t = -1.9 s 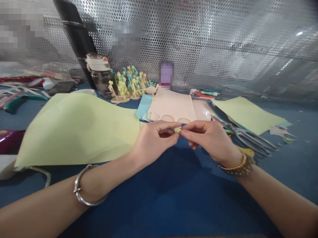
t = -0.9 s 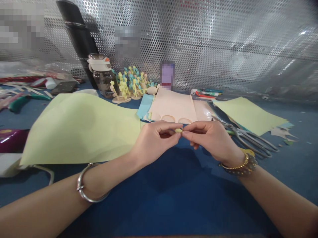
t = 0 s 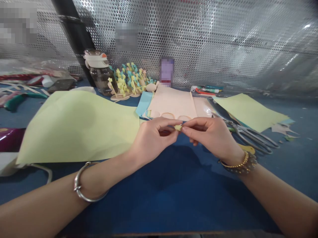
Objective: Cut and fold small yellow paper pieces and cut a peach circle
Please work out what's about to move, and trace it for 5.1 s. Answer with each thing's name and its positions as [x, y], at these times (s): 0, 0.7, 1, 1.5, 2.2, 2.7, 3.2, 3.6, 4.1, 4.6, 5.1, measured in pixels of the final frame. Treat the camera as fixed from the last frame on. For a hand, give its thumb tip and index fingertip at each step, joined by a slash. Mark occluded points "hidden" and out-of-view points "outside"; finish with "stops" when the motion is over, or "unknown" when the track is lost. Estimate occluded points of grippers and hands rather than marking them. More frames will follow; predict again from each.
left hand: [178, 132]/[183, 123] [178, 130]/[183, 122] [178, 130]/[182, 122] [177, 129]/[182, 122] [180, 126]/[181, 120] stops

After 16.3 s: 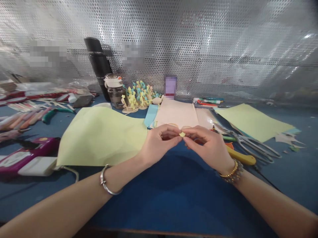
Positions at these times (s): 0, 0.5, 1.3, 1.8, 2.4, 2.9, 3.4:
right hand: [185, 138]/[181, 133] [187, 135]/[185, 134] [188, 134]/[186, 135] [188, 135]/[186, 136] [190, 136]/[186, 137] [192, 132]/[186, 131] [189, 136]/[186, 137]

